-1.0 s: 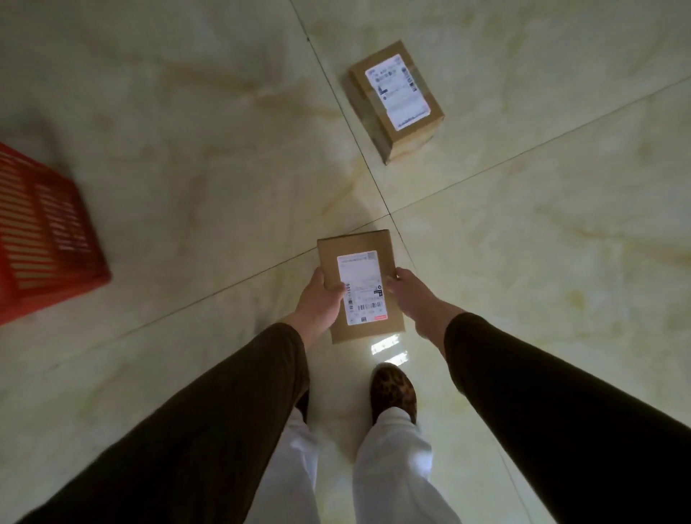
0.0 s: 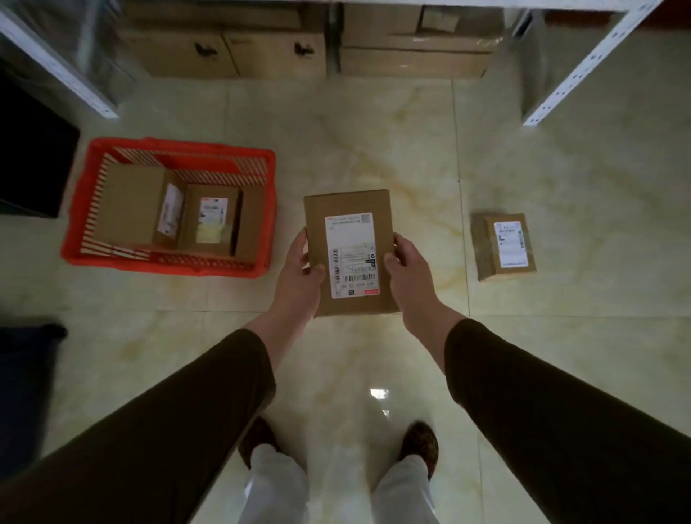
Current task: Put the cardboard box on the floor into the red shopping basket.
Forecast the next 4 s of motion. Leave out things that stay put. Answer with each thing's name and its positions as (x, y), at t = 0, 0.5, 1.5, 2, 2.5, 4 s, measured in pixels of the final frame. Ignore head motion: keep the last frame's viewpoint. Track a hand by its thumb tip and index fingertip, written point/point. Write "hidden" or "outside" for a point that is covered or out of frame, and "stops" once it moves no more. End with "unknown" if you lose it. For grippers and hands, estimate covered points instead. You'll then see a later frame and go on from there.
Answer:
larger cardboard box with red-marked white label: (351, 254) (276, 244) (250, 231) (248, 233) (245, 233) (212, 220)
left hand: (319, 266)/(307, 224) (197, 243)/(194, 229) (150, 208)/(156, 188) (154, 181)/(152, 157) (170, 184)/(183, 160) (155, 188)/(157, 146)
right hand: (390, 253)/(385, 233) (266, 224)/(270, 211) (202, 189)/(228, 173) (191, 221)/(225, 227) (199, 233)/(232, 237) (216, 214)/(235, 219)

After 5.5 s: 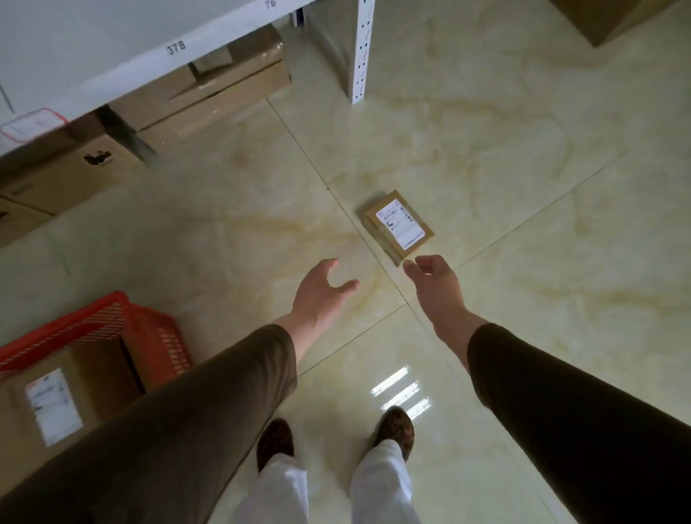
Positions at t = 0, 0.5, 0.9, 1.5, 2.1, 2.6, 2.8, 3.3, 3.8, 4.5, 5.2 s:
small cardboard box with white label: (397, 227) (397, 227) (396, 225) (371, 226) (212, 288) (106, 365) (73, 393) (64, 417) (71, 408) (102, 381) (132, 365)
left hand: (359, 279)/(338, 255) (393, 233)/(366, 225) (396, 236)/(373, 232) (370, 244)/(354, 228) (184, 329)/(164, 305) (67, 416)/(55, 393) (25, 459)/(15, 424) (8, 470)/(1, 445) outside (28, 382)/(25, 362) (67, 361)/(68, 345)
right hand: (407, 261)/(414, 261) (425, 218)/(435, 208) (420, 223)/(425, 211) (403, 228)/(399, 221) (239, 299)/(237, 279) (122, 379)/(119, 355) (79, 415)/(82, 392) (37, 438)/(62, 382) (75, 418)/(98, 404) (92, 416)/(123, 409) (123, 406)/(147, 397)

